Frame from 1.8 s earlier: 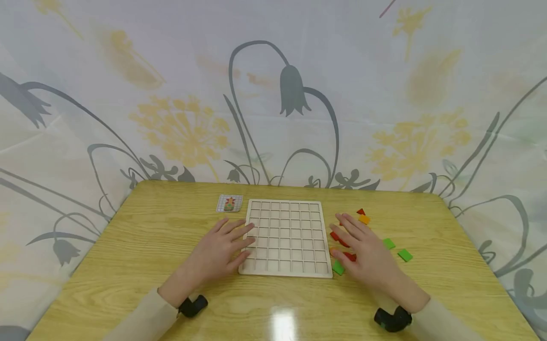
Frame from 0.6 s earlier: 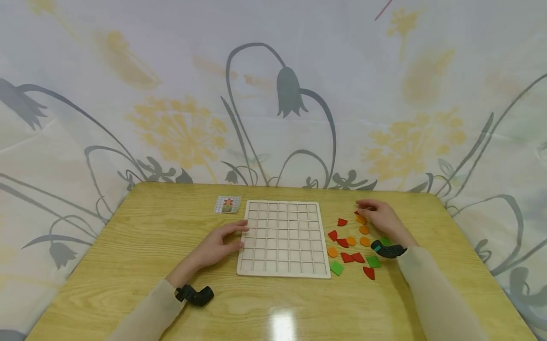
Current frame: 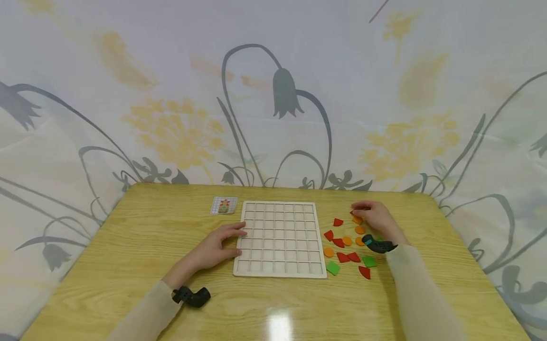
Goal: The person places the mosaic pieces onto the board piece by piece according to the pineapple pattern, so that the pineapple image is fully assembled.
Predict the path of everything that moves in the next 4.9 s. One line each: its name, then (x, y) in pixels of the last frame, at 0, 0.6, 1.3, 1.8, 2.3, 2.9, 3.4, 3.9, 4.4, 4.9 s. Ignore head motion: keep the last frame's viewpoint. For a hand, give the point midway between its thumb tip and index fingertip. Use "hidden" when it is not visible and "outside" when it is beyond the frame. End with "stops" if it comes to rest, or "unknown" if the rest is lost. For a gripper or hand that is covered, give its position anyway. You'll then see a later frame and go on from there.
red triangle mosaic piece: (352, 212) (352, 212) (353, 213) (356, 209) (331, 205) (283, 212) (279, 216) stops
right hand: (354, 208) (353, 210) (354, 210) (357, 207) (333, 204) (286, 212) (280, 215) (280, 217) (281, 219) (294, 204)

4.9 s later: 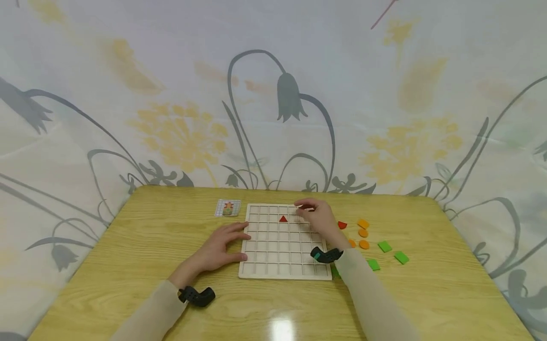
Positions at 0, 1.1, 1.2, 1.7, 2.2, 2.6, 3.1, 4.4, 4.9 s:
orange square mosaic piece: (363, 224) (363, 224) (363, 224) (364, 224) (366, 222) (361, 217) (312, 220) (282, 226) (282, 226)
right hand: (298, 207) (364, 222) (364, 222) (364, 222) (367, 219) (362, 215) (314, 221) (286, 229) (286, 229)

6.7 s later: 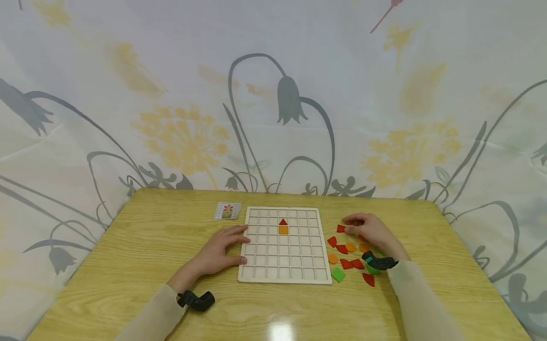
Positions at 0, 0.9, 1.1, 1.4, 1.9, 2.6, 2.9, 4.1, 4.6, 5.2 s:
red quarter-circle mosaic piece: (341, 228) (335, 230) (335, 230) (337, 230) (338, 219) (305, 224) (297, 227) (292, 230) stops
right hand: (345, 223) (343, 226) (338, 226) (338, 229) (337, 220) (307, 221) (300, 225) (295, 226) (300, 219) (334, 224)

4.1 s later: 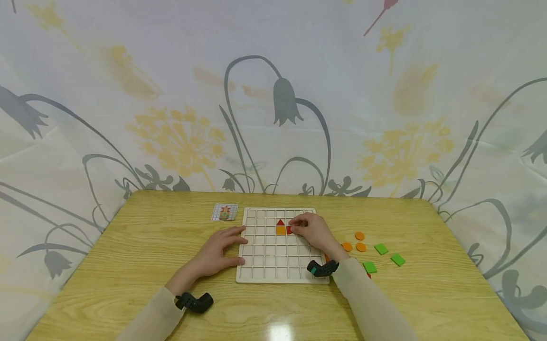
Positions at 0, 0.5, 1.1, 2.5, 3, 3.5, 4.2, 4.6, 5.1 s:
red quarter-circle mosaic piece: (330, 241) (330, 241) (330, 241) (330, 239) (326, 228) (302, 227) (276, 226) (272, 229) (270, 229)
right hand: (292, 226) (298, 219) (331, 224) (334, 238) (327, 225) (305, 226) (276, 224) (273, 227) (273, 227)

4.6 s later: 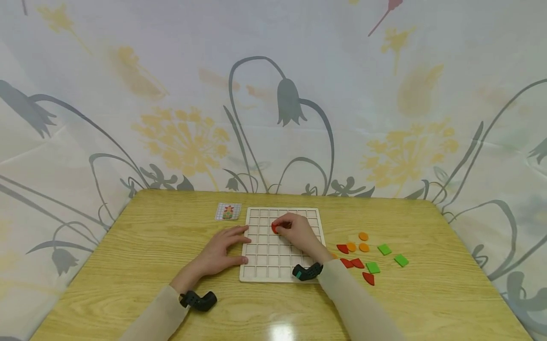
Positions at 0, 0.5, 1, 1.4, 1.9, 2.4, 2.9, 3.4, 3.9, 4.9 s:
right hand: (276, 226) (276, 227) (274, 229) (274, 229) (273, 229) (274, 229) (280, 222) (327, 218) (363, 228) (363, 233)

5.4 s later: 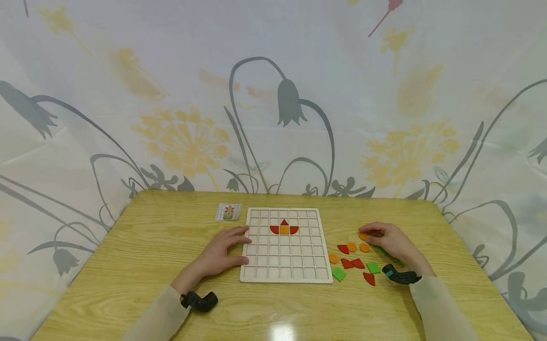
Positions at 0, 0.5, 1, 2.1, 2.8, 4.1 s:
orange circle mosaic piece: (363, 236) (364, 235) (345, 231) (286, 240) stops
right hand: (362, 234) (362, 234) (344, 229) (288, 242) (288, 241) (320, 230)

